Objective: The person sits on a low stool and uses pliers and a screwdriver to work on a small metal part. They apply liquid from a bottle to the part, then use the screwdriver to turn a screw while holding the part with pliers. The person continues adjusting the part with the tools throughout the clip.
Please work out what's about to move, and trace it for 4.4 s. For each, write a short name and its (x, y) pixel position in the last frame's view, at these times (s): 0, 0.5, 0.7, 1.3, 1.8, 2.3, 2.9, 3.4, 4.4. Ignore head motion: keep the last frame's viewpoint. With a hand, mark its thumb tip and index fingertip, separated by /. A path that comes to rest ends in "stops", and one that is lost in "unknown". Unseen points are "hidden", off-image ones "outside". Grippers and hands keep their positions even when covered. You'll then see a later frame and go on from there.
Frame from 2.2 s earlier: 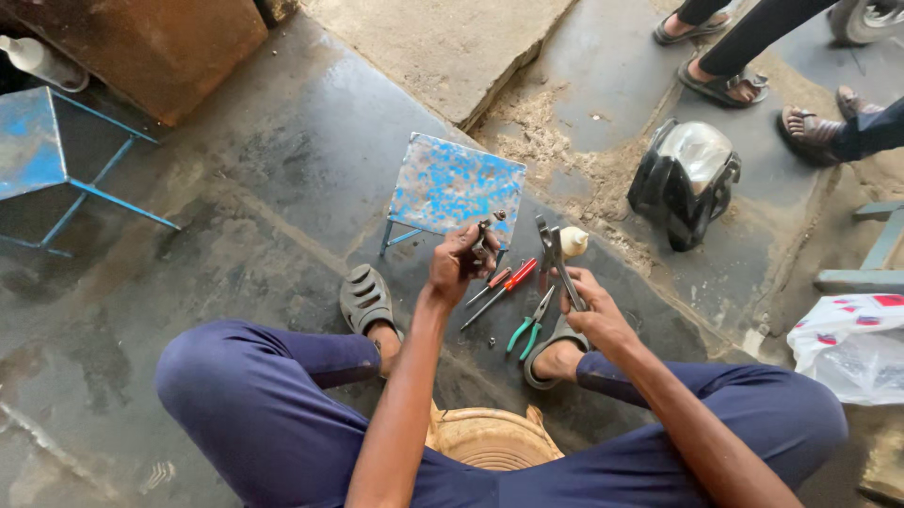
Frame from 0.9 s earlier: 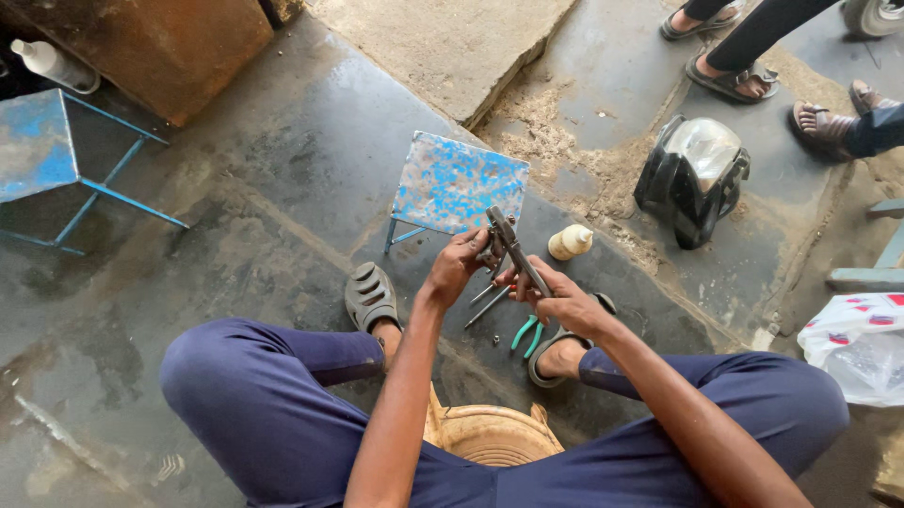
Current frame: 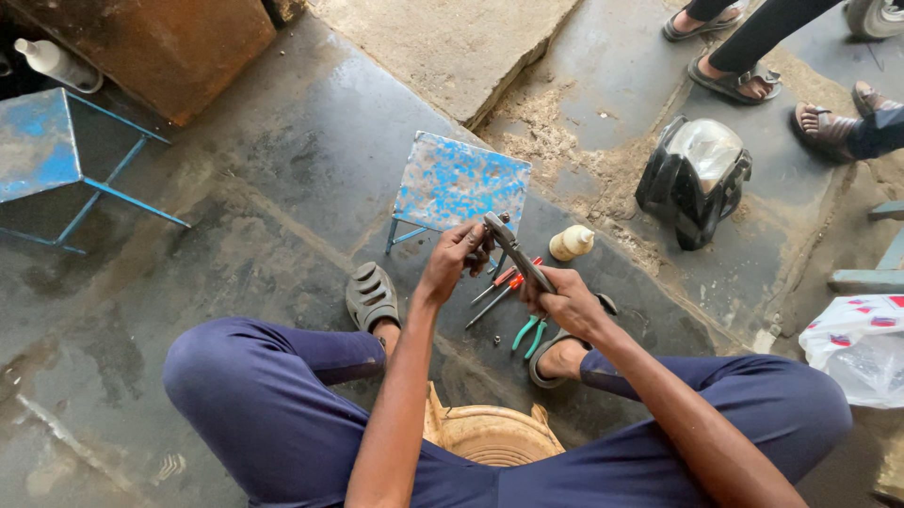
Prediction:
large metal pliers: (514, 253) (514, 254) (514, 253) (505, 240) (445, 265) (450, 278) (454, 284) (457, 276) (457, 276)
small metal part: (486, 237) (484, 237) (484, 236) (482, 218) (428, 246) (441, 252) (445, 262) (449, 251) (450, 253)
long red-handled screwdriver: (504, 292) (504, 292) (504, 292) (504, 292) (504, 292) (504, 292) (522, 321) (528, 291) (524, 286)
left hand: (479, 224)/(494, 240) (478, 221)/(489, 241) (475, 222)/(490, 240) (539, 323)/(535, 287) (476, 300)/(461, 291) (452, 313)/(441, 309) (450, 308)/(443, 302) stops
right hand: (544, 300)/(530, 296) (542, 302)/(526, 296) (542, 303)/(525, 297) (515, 269)/(512, 267) (448, 298)/(447, 288) (525, 295)/(515, 278) (537, 337)/(544, 329) (563, 313)/(556, 341) (561, 307)/(553, 335)

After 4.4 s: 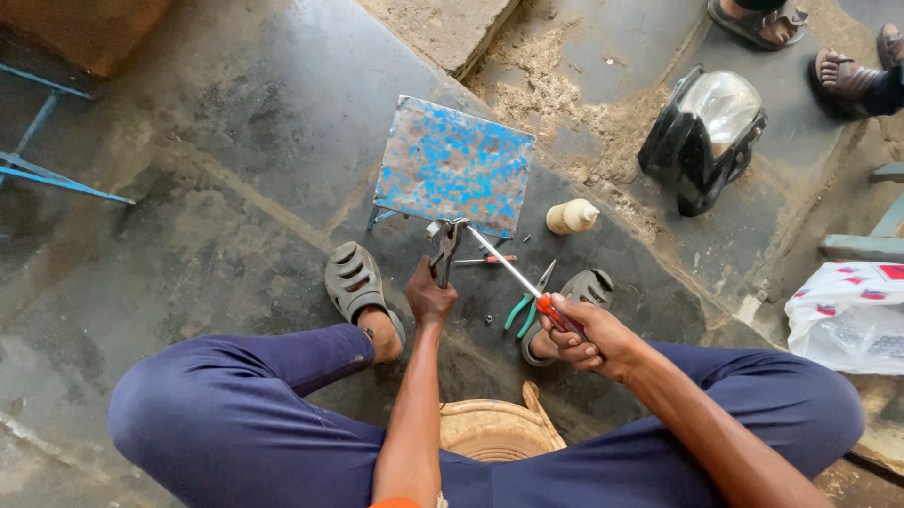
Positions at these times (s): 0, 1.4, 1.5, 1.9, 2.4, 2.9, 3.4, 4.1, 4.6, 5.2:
long red-handled screwdriver: (525, 282) (532, 232) (533, 232) (539, 232) (538, 229) (520, 200) (529, 192) (539, 183) (538, 176) (549, 199)
left hand: (440, 279)/(433, 274) (448, 288)/(440, 282) (449, 288)/(442, 282) (452, 289)/(445, 285) (453, 290)/(449, 286) (460, 287)/(452, 277) (468, 297)/(465, 296) (477, 303)/(471, 304) (477, 305)/(470, 305) (465, 296)/(461, 296)
right hand: (560, 295)/(551, 325) (555, 240)/(573, 244) (557, 239)/(583, 250) (554, 242)/(581, 246) (550, 241)/(584, 236) (587, 99)/(574, 123) (628, 152)/(593, 182) (637, 151)/(609, 186) (622, 147)/(600, 182) (659, 172)/(611, 183)

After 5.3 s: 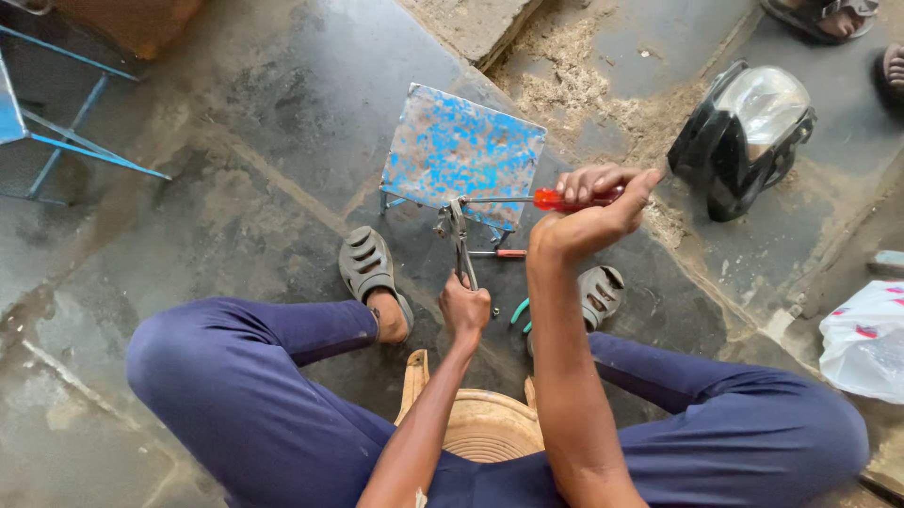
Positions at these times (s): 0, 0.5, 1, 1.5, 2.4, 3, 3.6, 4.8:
long red-handled screwdriver: (537, 199) (533, 185) (518, 193) (512, 194) (502, 184) (493, 190) (501, 187) (508, 177)
right hand: (664, 177)/(611, 193) (653, 137)/(608, 167) (639, 143)/(592, 182) (620, 147)/(570, 179) (588, 122)/(553, 161) (577, 138)/(535, 155) (598, 125)/(551, 149) (592, 93)/(563, 141)

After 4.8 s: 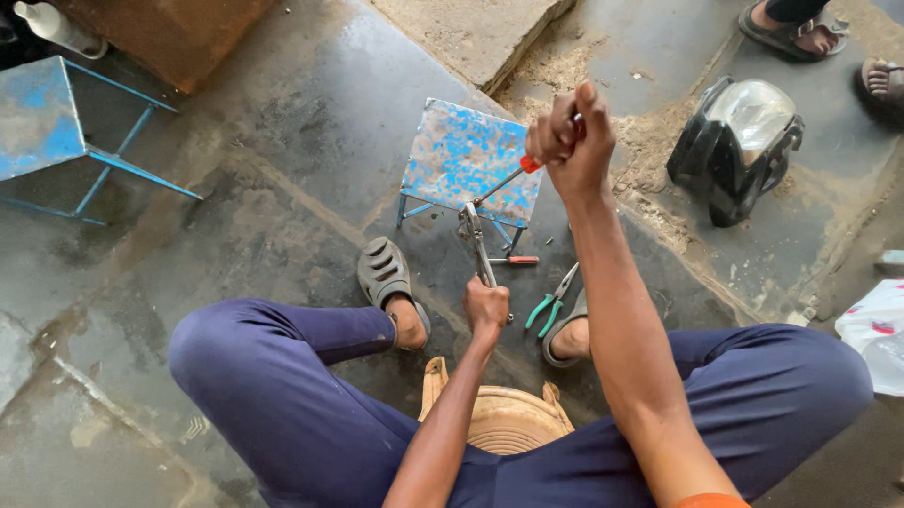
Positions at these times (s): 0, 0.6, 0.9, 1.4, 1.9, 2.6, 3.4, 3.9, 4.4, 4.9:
small metal part: (465, 224) (465, 225) (465, 223) (468, 225) (468, 226) (470, 225) (468, 223) (465, 225) (475, 221) (483, 210)
long red-handled screwdriver: (520, 169) (519, 170) (530, 167) (506, 178) (512, 173) (510, 178) (482, 201) (507, 170) (491, 201) (591, 179)
left hand: (496, 288)/(492, 288) (500, 289)/(496, 288) (496, 288)/(492, 287) (500, 289)/(497, 288) (501, 289)/(497, 289) (503, 289)/(499, 287) (499, 288)/(495, 286) (500, 286)/(496, 283) (503, 284)/(500, 281) (503, 277)/(501, 271)
right hand: (592, 87)/(568, 135) (593, 95)/(573, 136) (607, 101)/(576, 118) (547, 100)/(549, 153) (575, 103)/(556, 127) (567, 113)/(549, 138) (560, 110)/(529, 140) (561, 95)/(544, 111) (467, 147)/(493, 183) (705, 100)/(664, 150)

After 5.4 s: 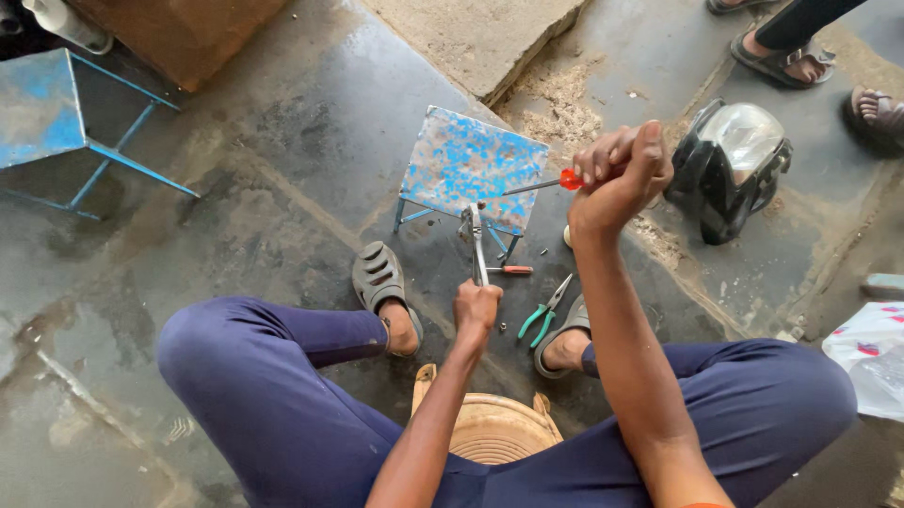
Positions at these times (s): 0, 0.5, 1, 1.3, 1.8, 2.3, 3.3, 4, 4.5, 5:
large metal pliers: (477, 246) (455, 257) (457, 253) (474, 246) (475, 243) (473, 251) stops
small metal part: (466, 223) (443, 232) (447, 231) (464, 215) (463, 214) (461, 231) (459, 236) stops
long red-handled screwdriver: (558, 182) (515, 200) (521, 199) (527, 199) (523, 202) (518, 199) (517, 206) (511, 204) (516, 192) (506, 192)
left hand: (494, 293)/(489, 292) (479, 284)/(470, 292) (486, 276)/(475, 277) (493, 287)/(481, 280) (500, 285)/(483, 280) (477, 296)/(475, 290) (484, 295)/(479, 288) (487, 296)/(480, 289) stops
right hand: (657, 133)/(621, 170) (589, 146)/(567, 179) (600, 145)/(575, 181) (604, 146)/(580, 182) (593, 148)/(573, 187) (573, 156)/(561, 195) (584, 166)/(566, 202) (579, 162)/(553, 191) (575, 126)/(558, 171) (571, 129)/(540, 175)

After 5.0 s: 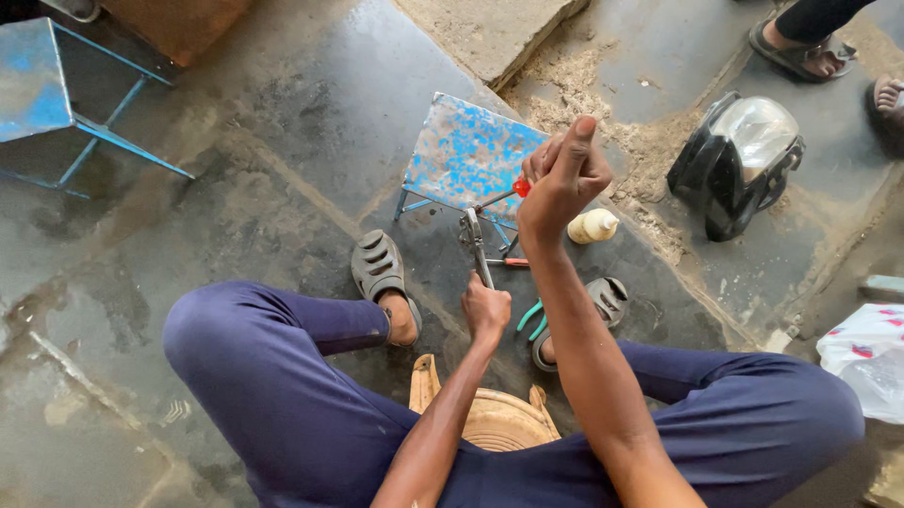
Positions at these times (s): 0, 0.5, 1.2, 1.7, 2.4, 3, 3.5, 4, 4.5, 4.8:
long red-handled screwdriver: (514, 190) (516, 187) (488, 203) (515, 196) (535, 195) (540, 193) (534, 192) (525, 195) (533, 185) (533, 189)
right hand: (587, 128)/(551, 173) (568, 133)/(549, 153) (522, 147)/(535, 181) (575, 142)/(554, 176) (627, 143)/(596, 178) (628, 146)/(598, 180) (615, 146)/(586, 174) (601, 152)/(567, 182) (595, 126)/(581, 166) (634, 126)/(593, 156)

